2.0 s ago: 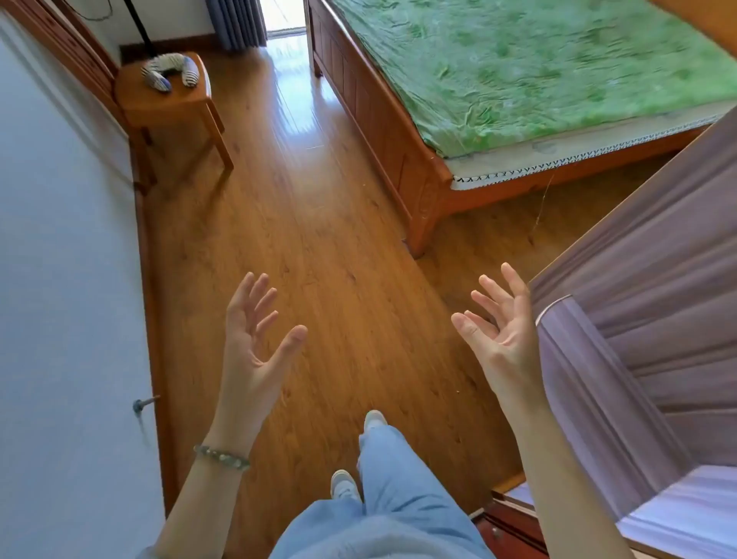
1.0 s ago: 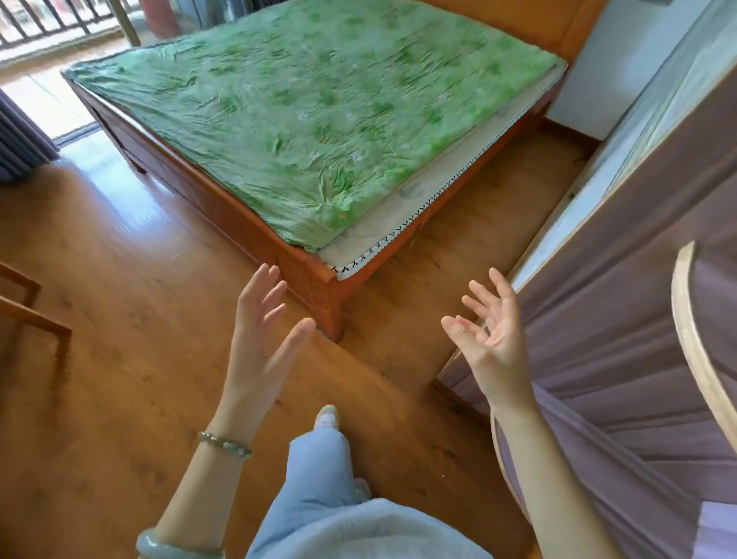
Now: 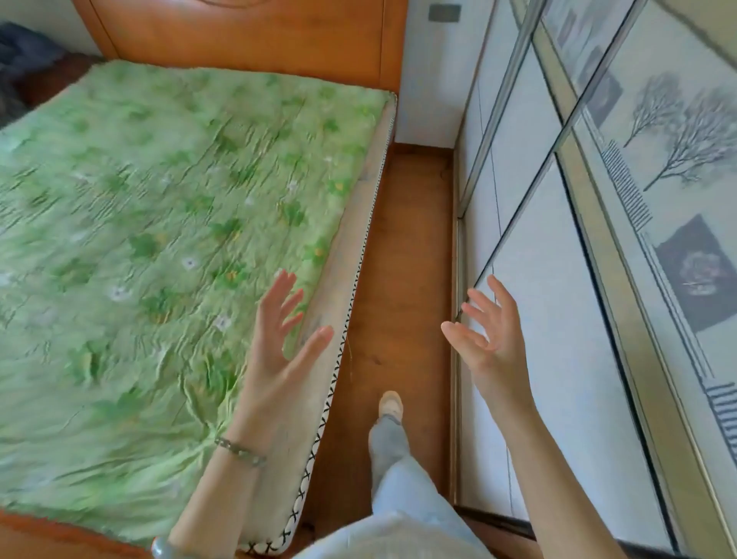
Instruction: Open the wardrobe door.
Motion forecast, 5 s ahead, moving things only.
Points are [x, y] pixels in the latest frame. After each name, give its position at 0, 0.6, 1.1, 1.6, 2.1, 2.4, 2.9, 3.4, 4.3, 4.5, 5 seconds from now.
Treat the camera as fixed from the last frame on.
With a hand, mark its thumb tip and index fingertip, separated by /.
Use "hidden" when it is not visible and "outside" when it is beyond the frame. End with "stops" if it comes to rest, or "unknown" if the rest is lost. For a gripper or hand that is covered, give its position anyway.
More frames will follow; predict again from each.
sliding wardrobe door with tree pattern: [557, 75] [557, 75] [557, 75] [557, 75] [557, 75] [557, 75] [557, 75] [599, 19] outside outside outside
left hand: [330, 328]/[290, 268] [396, 131]/[373, 103] [428, 70]/[418, 50] [472, 37]/[475, 22] [522, 48]/[532, 31] [530, 43]/[547, 28] [534, 59]/[559, 42] [553, 85]/[585, 61] [545, 53]/[568, 28] [541, 44]/[562, 21] [526, 83]/[552, 62]
right hand: [443, 323]/[482, 276] [467, 153]/[497, 125] [475, 105]/[504, 83] [498, 87]/[534, 66] [529, 91]/[568, 73] [537, 84]/[576, 61] [545, 73]/[575, 59] [556, 109]/[599, 93] [540, 84]/[571, 54] [538, 75]/[562, 47] [565, 67]/[580, 26]

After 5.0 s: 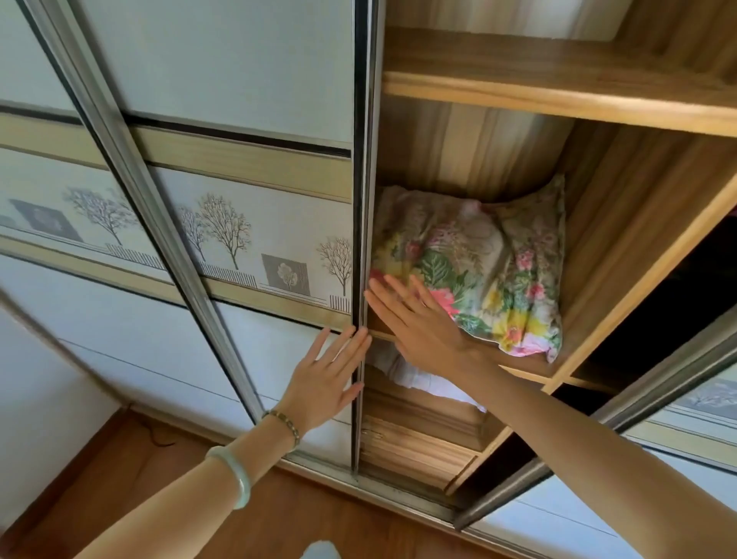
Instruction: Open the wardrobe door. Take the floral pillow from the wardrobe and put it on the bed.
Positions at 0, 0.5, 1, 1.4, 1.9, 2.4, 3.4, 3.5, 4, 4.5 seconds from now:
sliding wardrobe door with tree pattern: [253, 242] [234, 226] [208, 214] [194, 208] [192, 210] [187, 220] stops
floral pillow: [466, 267] [466, 267] [466, 267] [466, 267] [466, 267] [466, 267] [420, 254] [420, 258] [411, 295] [418, 342]
left hand: [364, 378]/[365, 334] [301, 360]/[303, 313] [247, 338]/[249, 298] [224, 328]/[219, 288] [225, 324]/[216, 288] [306, 329]/[299, 282] [342, 277]/[357, 261] [333, 288]/[352, 273] [289, 346]/[318, 326] [252, 377]/[289, 365]
right hand: [404, 330]/[373, 286] [336, 307]/[301, 273] [287, 294]/[248, 254] [248, 287]/[212, 246] [243, 285]/[208, 245] [368, 316]/[351, 271] [461, 321]/[453, 290] [460, 319]/[452, 294] [450, 380]/[436, 353] [427, 479]/[416, 431]

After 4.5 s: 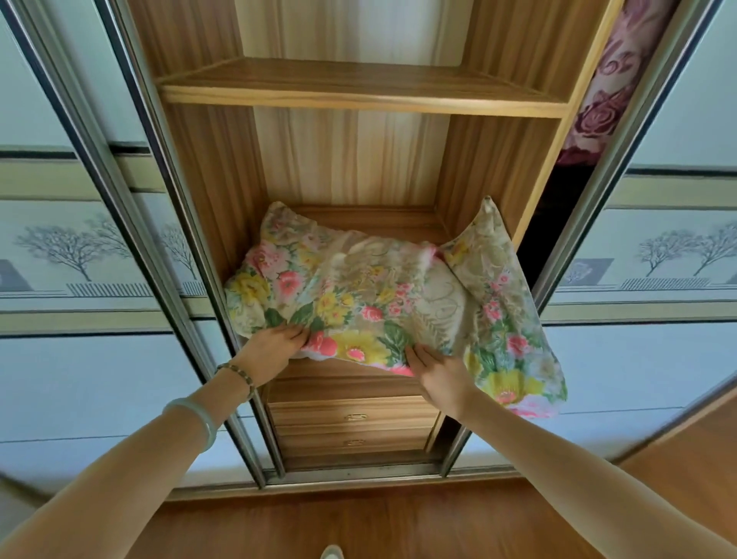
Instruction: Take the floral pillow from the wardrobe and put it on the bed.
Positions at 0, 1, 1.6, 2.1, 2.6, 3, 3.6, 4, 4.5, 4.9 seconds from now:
floral pillow: [391, 305] [382, 317] [391, 321] [399, 326] [389, 380] [332, 445] outside outside outside outside
left hand: [267, 368]/[299, 346] [299, 348]/[313, 354] [294, 350]/[312, 349] [296, 364]/[314, 361] [278, 461]/[277, 459] outside outside outside unknown
right hand: [434, 393]/[417, 362] [411, 370]/[409, 342] [350, 257]/[365, 230] [353, 263]/[364, 254] [334, 324]/[353, 312] [260, 396]/[267, 377] outside outside unknown

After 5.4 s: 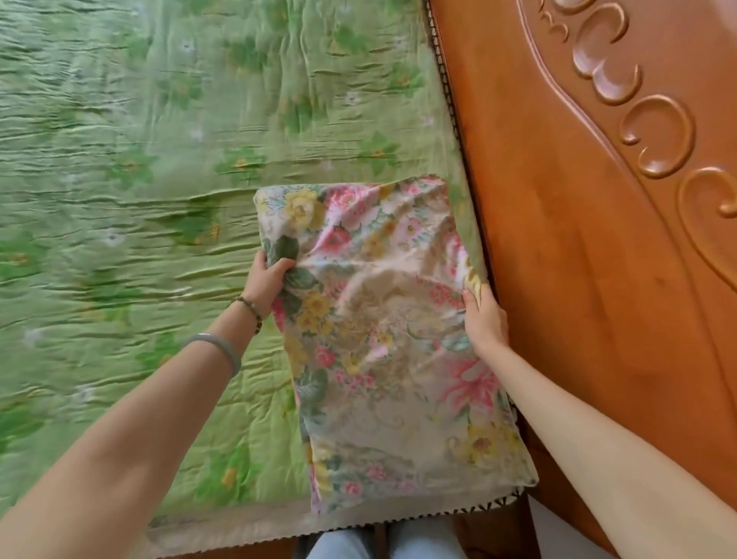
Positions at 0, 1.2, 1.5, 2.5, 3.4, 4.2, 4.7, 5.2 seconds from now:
floral pillow: [386, 340] [389, 305] [389, 303] [388, 308] stops
left hand: [295, 262]/[284, 249] [279, 180]/[283, 184] [279, 184]/[273, 187] [282, 223]/[287, 234] [305, 344]/[309, 371] [293, 466]/[300, 475] [304, 516]/[296, 508] [320, 440]/[298, 428]
right hand: [467, 289]/[478, 283] [450, 170]/[450, 170] [453, 175]/[451, 172] [462, 212]/[463, 220] [470, 330]/[468, 337] [489, 437]/[490, 446] [502, 483]/[502, 477] [482, 431]/[483, 420]

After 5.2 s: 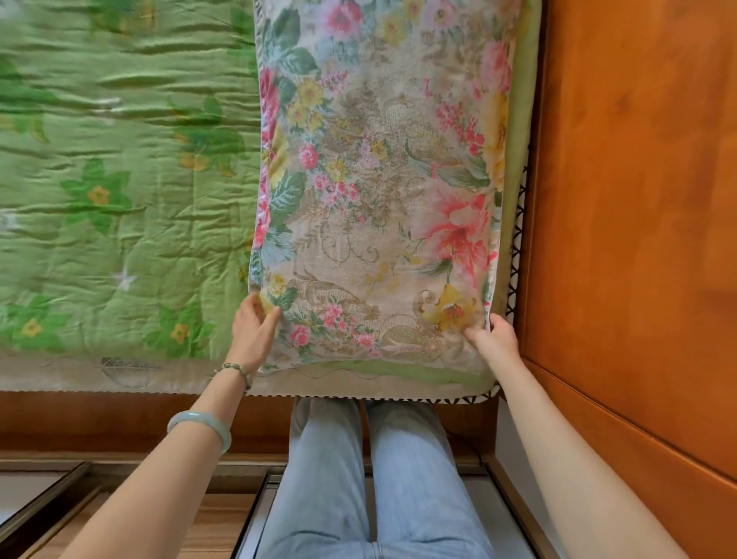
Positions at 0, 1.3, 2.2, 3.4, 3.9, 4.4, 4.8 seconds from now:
left hand: [277, 310]/[256, 294] [376, 168]/[372, 134] outside [279, 106]/[252, 75] [322, 206]/[313, 174] [356, 268]/[351, 228] [258, 303]/[237, 272]
right hand: [466, 330]/[471, 319] [389, 185]/[399, 151] outside [481, 90]/[512, 71] [420, 194]/[433, 159] [363, 265]/[364, 226] [481, 286]/[499, 257]

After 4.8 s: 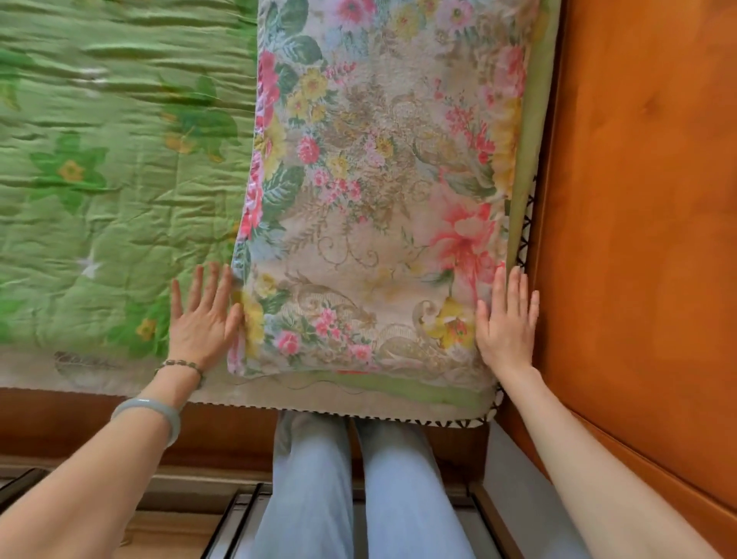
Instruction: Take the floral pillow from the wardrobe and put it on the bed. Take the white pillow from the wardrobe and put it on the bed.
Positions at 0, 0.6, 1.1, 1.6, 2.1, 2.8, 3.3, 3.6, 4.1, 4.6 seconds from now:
left hand: [237, 303]/[217, 268] [311, 365]/[301, 323] [197, 394]/[176, 352] unknown
right hand: [485, 300]/[505, 270] [417, 359]/[434, 321] [471, 390]/[487, 356] unknown

